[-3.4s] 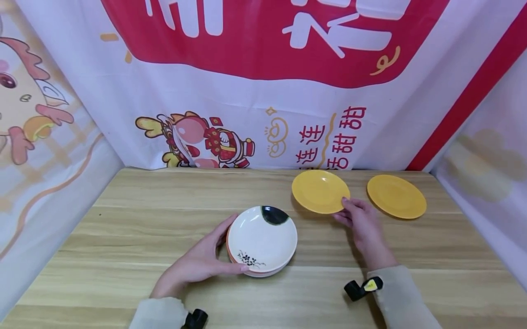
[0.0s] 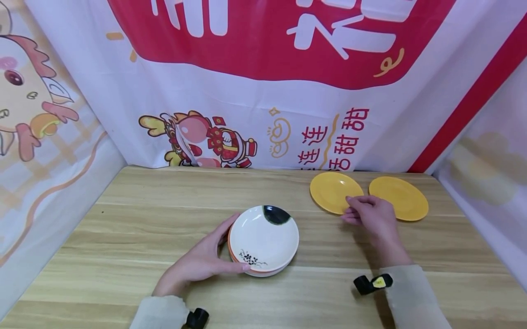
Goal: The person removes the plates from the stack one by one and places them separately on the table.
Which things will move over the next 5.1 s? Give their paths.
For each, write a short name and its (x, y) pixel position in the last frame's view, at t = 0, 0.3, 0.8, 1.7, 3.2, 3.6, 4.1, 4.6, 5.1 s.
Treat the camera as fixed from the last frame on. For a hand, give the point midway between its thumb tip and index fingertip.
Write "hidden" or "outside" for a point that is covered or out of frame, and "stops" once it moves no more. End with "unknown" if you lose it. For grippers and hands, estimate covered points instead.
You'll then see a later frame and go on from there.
right hand: (344, 197) (332, 195) (300, 211) (284, 225) (287, 228) (290, 224) stops

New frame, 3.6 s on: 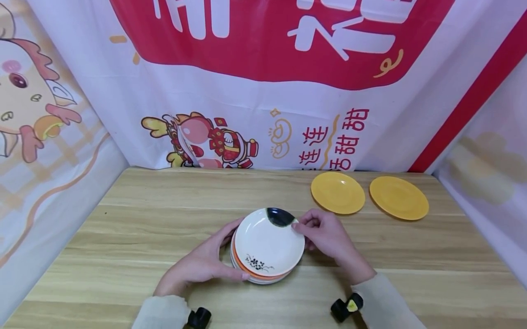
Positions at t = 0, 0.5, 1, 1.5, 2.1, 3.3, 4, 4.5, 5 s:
white plate with black patch and floral print: (270, 241) (270, 241) (271, 240) (272, 240) (274, 240) (278, 227) (286, 198) (282, 189) (278, 189)
right hand: (292, 224) (293, 224) (293, 224) (293, 223) (294, 222) (298, 211) (305, 198) (299, 196) (295, 197)

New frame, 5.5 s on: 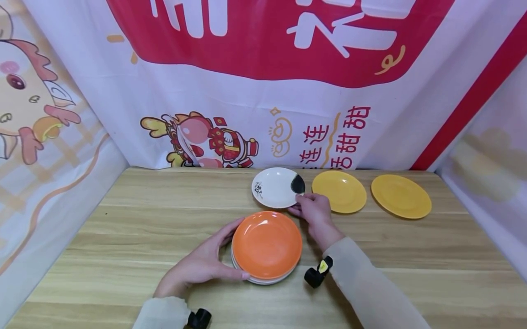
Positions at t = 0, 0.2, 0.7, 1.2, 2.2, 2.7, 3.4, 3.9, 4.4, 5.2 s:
right hand: (293, 196) (293, 195) (293, 196) (292, 197) (295, 204) (292, 223) (291, 234) stops

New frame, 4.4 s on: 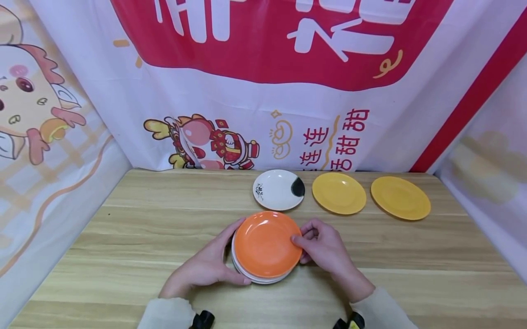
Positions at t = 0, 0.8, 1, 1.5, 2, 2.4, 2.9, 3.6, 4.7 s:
orange plate: (268, 244) (270, 244) (272, 244) (273, 244) (275, 242) (277, 240) (296, 226) (333, 223) (370, 236)
right hand: (291, 235) (292, 233) (293, 232) (294, 231) (296, 228) (298, 227) (317, 216) (351, 219) (389, 235)

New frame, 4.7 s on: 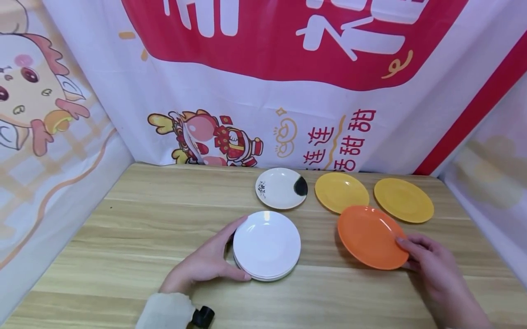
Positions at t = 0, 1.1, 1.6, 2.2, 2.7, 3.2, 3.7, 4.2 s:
orange plate: (373, 238) (403, 243) (412, 247) (423, 256) (425, 256) stops
right hand: (391, 237) (423, 241) (433, 249) (441, 259) (449, 263) (450, 263) (450, 263) (475, 248)

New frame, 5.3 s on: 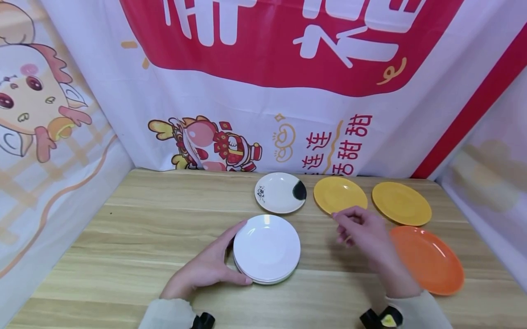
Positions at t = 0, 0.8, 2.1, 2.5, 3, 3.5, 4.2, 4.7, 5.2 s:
right hand: (330, 214) (291, 242) (291, 243) (291, 242) (293, 242) (295, 241) (297, 239) stops

